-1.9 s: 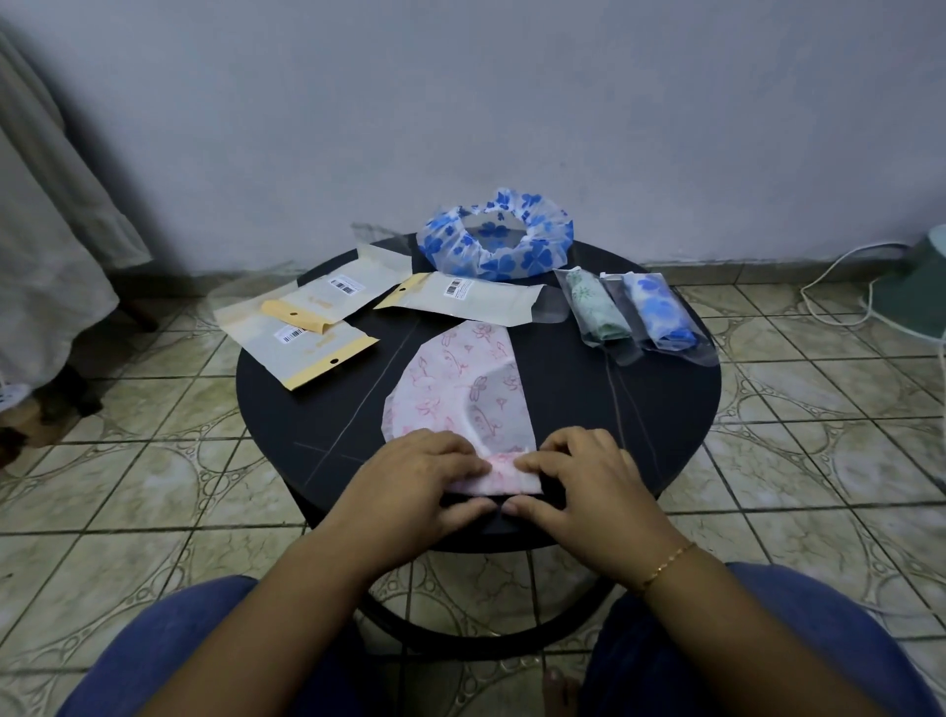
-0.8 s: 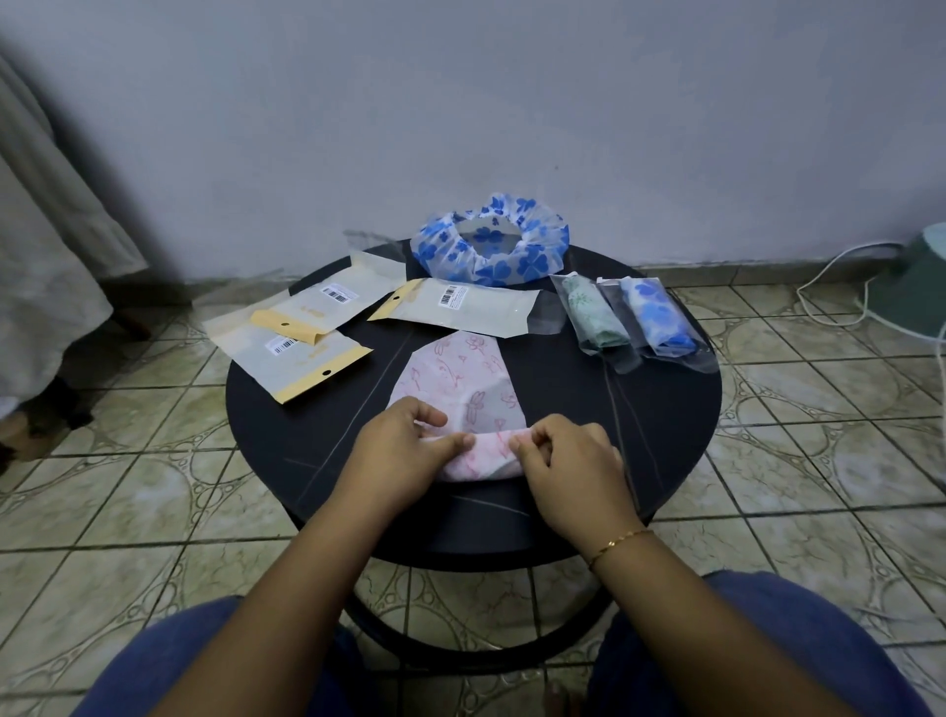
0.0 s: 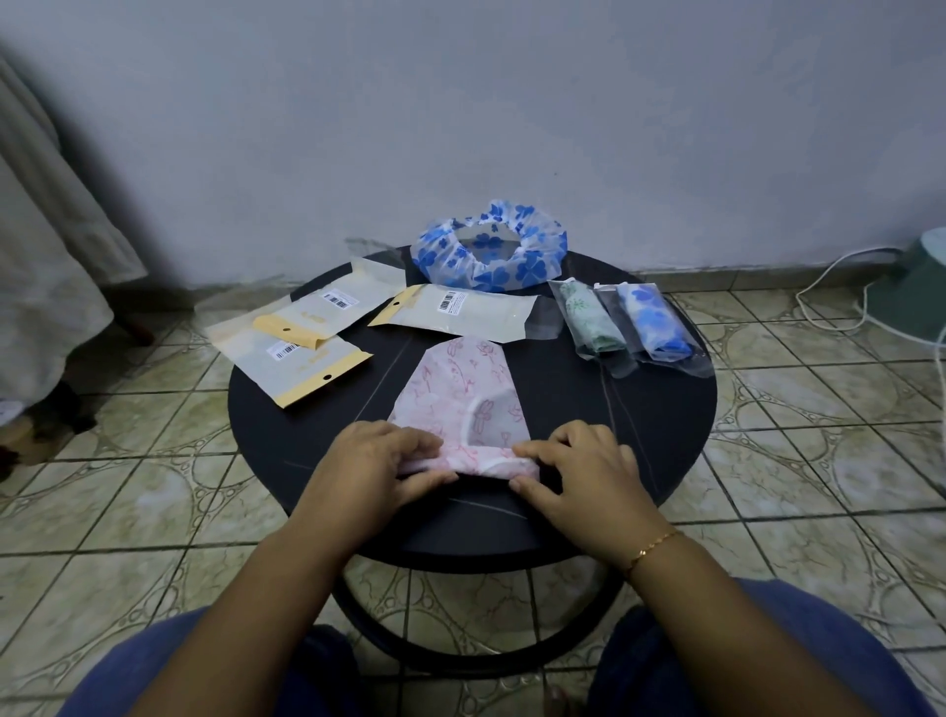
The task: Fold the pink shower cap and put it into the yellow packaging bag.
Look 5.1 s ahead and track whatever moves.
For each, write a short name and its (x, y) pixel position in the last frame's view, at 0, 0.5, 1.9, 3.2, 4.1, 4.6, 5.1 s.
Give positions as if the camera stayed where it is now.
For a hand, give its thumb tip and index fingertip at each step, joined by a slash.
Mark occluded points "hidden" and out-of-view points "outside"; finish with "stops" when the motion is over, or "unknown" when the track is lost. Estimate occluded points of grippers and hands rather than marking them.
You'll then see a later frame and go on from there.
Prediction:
left hand: (465, 479)/(441, 447) (441, 419)/(427, 429) (428, 435)/(467, 397) (435, 423)/(423, 420) (437, 427)/(469, 369) (456, 421)/(466, 386) (473, 403)/(440, 415)
right hand: (508, 467)/(507, 434) (509, 415)/(524, 449) (517, 450)/(500, 433) (508, 411)/(499, 406) (494, 406)/(468, 369) (475, 428)/(475, 412) (469, 393)/(489, 394)

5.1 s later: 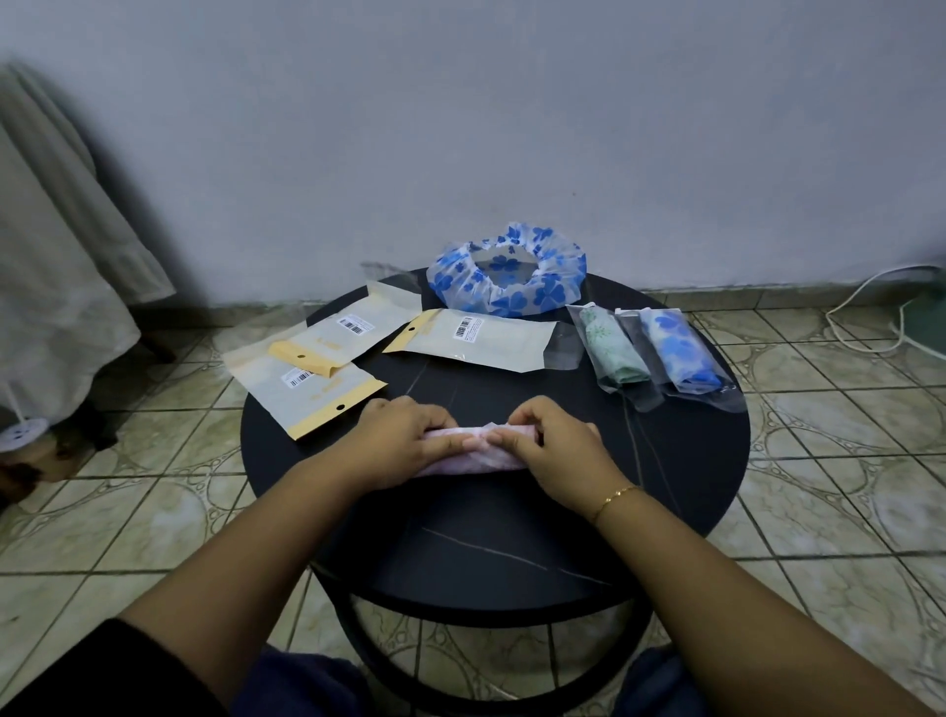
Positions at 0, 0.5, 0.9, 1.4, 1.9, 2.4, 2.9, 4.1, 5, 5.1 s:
pink shower cap: (476, 451) (466, 447) (453, 444) (453, 446) (455, 444) (445, 443) (455, 439) (508, 469) (580, 474) (596, 481)
yellow packaging bag: (300, 383) (300, 383) (300, 383) (300, 383) (300, 383) (300, 383) (304, 408) (440, 461) (483, 462) (479, 459)
left hand: (490, 441)/(454, 452) (481, 423)/(455, 413) (470, 476)/(472, 407) (482, 465)/(472, 409) (473, 470)/(426, 409) (427, 453)/(397, 385) (409, 439)/(378, 427) (405, 478)/(429, 446) (537, 570)/(511, 478) (546, 566)/(515, 472)
right hand: (485, 429)/(506, 428) (496, 422)/(496, 404) (492, 463)/(477, 400) (481, 445)/(474, 408) (487, 432)/(482, 414) (458, 449)/(464, 438) (468, 443)/(470, 427) (535, 473)/(523, 433) (604, 475)/(600, 442) (619, 480)/(613, 448)

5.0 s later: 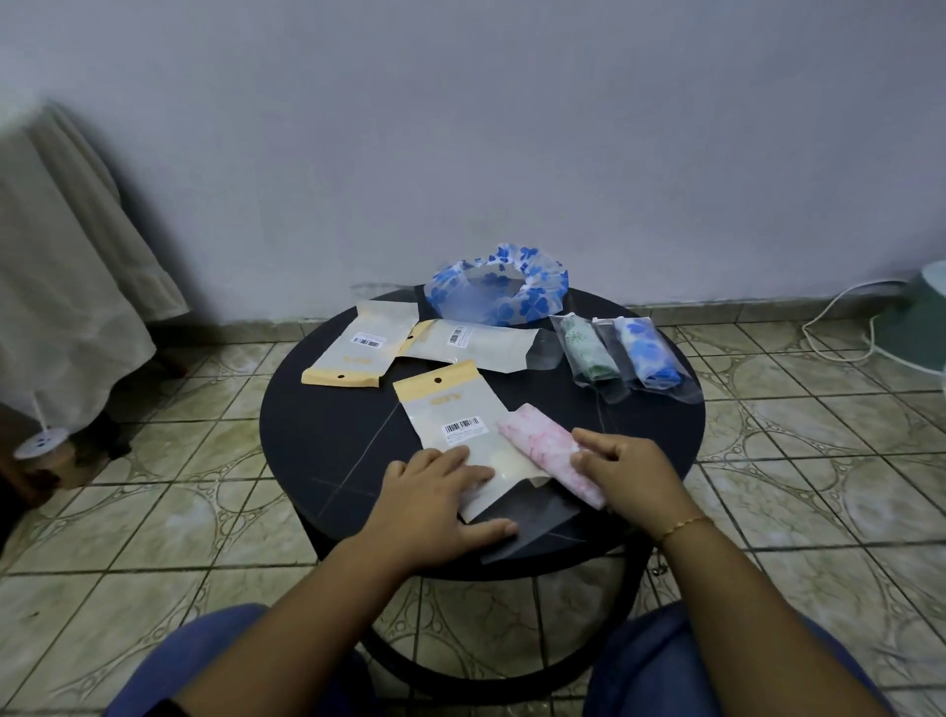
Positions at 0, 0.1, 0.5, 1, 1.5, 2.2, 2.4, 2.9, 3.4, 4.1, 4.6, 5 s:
pink shower cap: (554, 454) (567, 458) (604, 517) (578, 505) (557, 504) (546, 502) (544, 502) (523, 489) hidden hidden hidden hidden
yellow packaging bag: (470, 441) (467, 439) (469, 435) (466, 437) (457, 438) (469, 436) (469, 436) (463, 427) (463, 429) (461, 427) (459, 427) (443, 406)
left hand: (514, 524)/(496, 459) (522, 521)/(500, 454) (528, 513)/(500, 452) (536, 519)/(515, 435) (532, 521)/(522, 444) (540, 524)/(536, 450) (530, 521)/(533, 449) (531, 518)/(534, 443) (528, 512)/(502, 418) (536, 510)/(511, 434) (502, 469)/(492, 422) (473, 447)/(472, 400)
right hand: (573, 452)/(572, 427) (586, 456)/(583, 431) (631, 509)/(602, 492) (606, 491)/(580, 472) (593, 494)/(569, 475) (558, 479)/(545, 465) (552, 483)/(540, 468) (534, 469)/(542, 456) (523, 477)/(538, 457) (557, 465)/(537, 464) (525, 416)/(522, 416) (498, 403)/(493, 383)

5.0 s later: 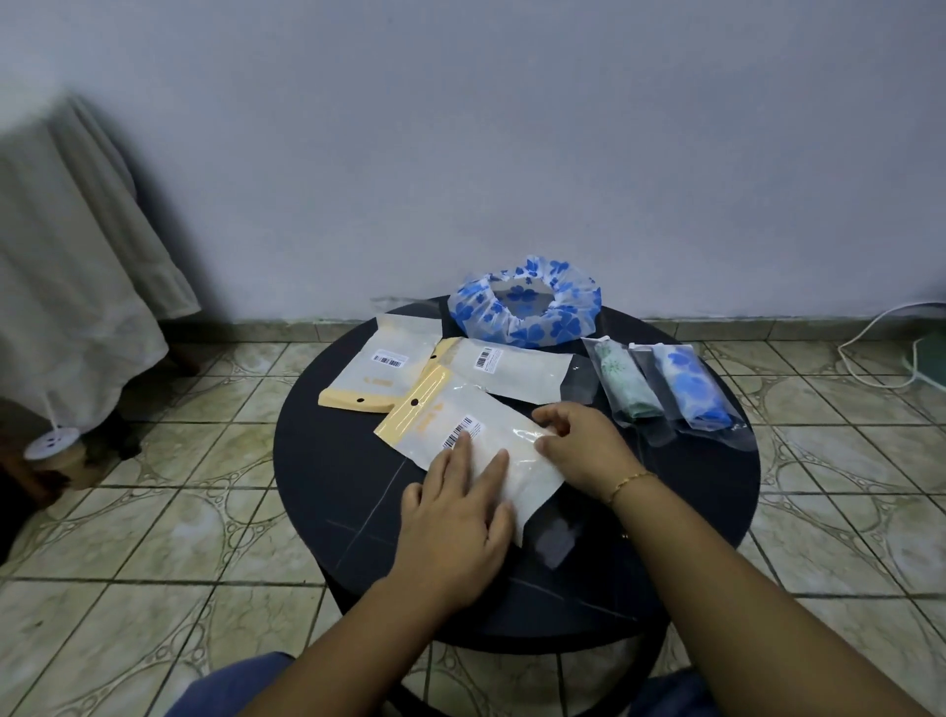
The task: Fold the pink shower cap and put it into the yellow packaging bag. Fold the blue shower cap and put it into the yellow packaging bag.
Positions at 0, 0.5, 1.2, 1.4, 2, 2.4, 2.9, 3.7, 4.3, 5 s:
yellow packaging bag: (473, 446) (491, 400) (490, 393) (488, 384) (489, 373) (489, 365) stops
blue floral shower cap: (525, 305) (525, 305) (523, 295) (523, 281) (512, 370) (496, 494) (491, 517) (480, 490) (488, 466) (483, 471)
left hand: (508, 500)/(504, 439) (514, 419)/(513, 379) (531, 391)/(505, 357) (527, 382)/(501, 347) (362, 369)/(433, 372) (396, 479)/(403, 467) (374, 460)/(349, 511) (418, 448)/(408, 423) (432, 436)/(421, 400) (353, 483)/(362, 496)
right hand: (530, 440)/(525, 417) (552, 350)/(541, 344) (547, 335)/(535, 315) (546, 320)/(535, 287) (537, 476)/(514, 426) (620, 468)/(616, 435) (620, 451)/(609, 489) (558, 462)/(556, 426) (567, 442)/(562, 452) (584, 494)/(597, 504)

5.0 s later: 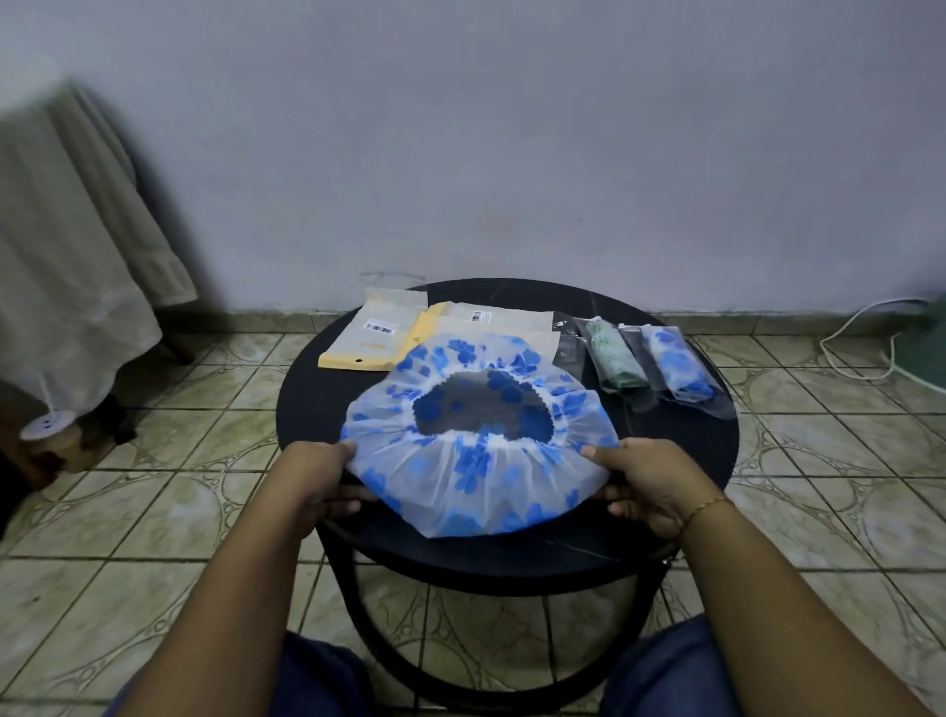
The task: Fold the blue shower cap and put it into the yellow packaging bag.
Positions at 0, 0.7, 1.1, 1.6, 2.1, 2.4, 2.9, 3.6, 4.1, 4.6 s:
blue floral shower cap: (479, 435) (468, 453) (492, 456) (468, 446) (472, 447) (470, 449) (468, 461) (483, 441) (478, 434) (479, 447)
left hand: (355, 445)/(363, 458) (382, 451)/(361, 407) (438, 408)/(399, 371) (533, 532)/(478, 442) (505, 545)/(463, 447) (511, 476)/(472, 407) (494, 390)/(462, 346) (518, 377)/(491, 331) (464, 428)/(441, 392) (506, 402)/(502, 374)
right hand: (575, 454)/(586, 462) (583, 420)/(571, 459) (579, 433)/(567, 447) (604, 425)/(595, 446) (594, 436)/(586, 449) (594, 415)/(597, 408) (512, 357)/(509, 352) (511, 335)/(521, 319) (511, 439)/(529, 392) (588, 421)/(606, 399)

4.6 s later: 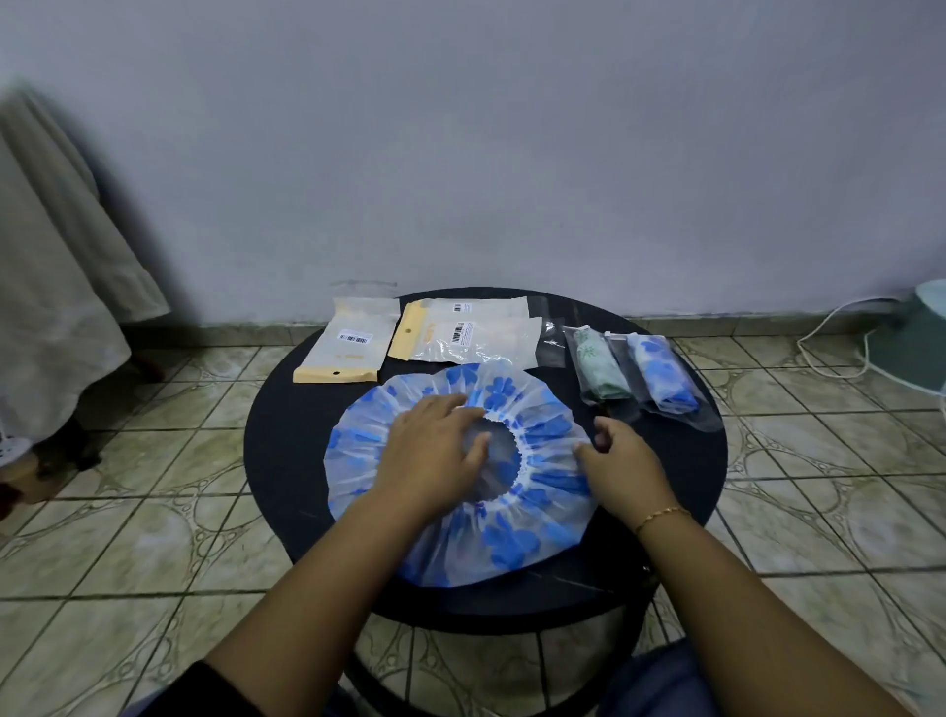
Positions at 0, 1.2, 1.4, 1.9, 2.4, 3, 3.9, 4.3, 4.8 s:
blue floral shower cap: (461, 470) (441, 494) (445, 493) (453, 480) (455, 473) (454, 468) (463, 463) (455, 477) (455, 481)
left hand: (488, 423)/(483, 392) (575, 505)/(518, 405) (483, 437)/(456, 387) (421, 455)/(398, 412) (452, 519)/(416, 464) (453, 523)/(439, 442) (484, 508)/(487, 461) (508, 548)/(509, 484) (496, 501)/(490, 445)
right hand: (575, 438)/(592, 414) (562, 411)/(562, 432) (539, 416)/(535, 402) (482, 464)/(507, 413) (464, 505)/(500, 456) (503, 474)/(544, 427) (558, 438)/(532, 436) (503, 459)/(503, 411) (503, 442)/(484, 411)

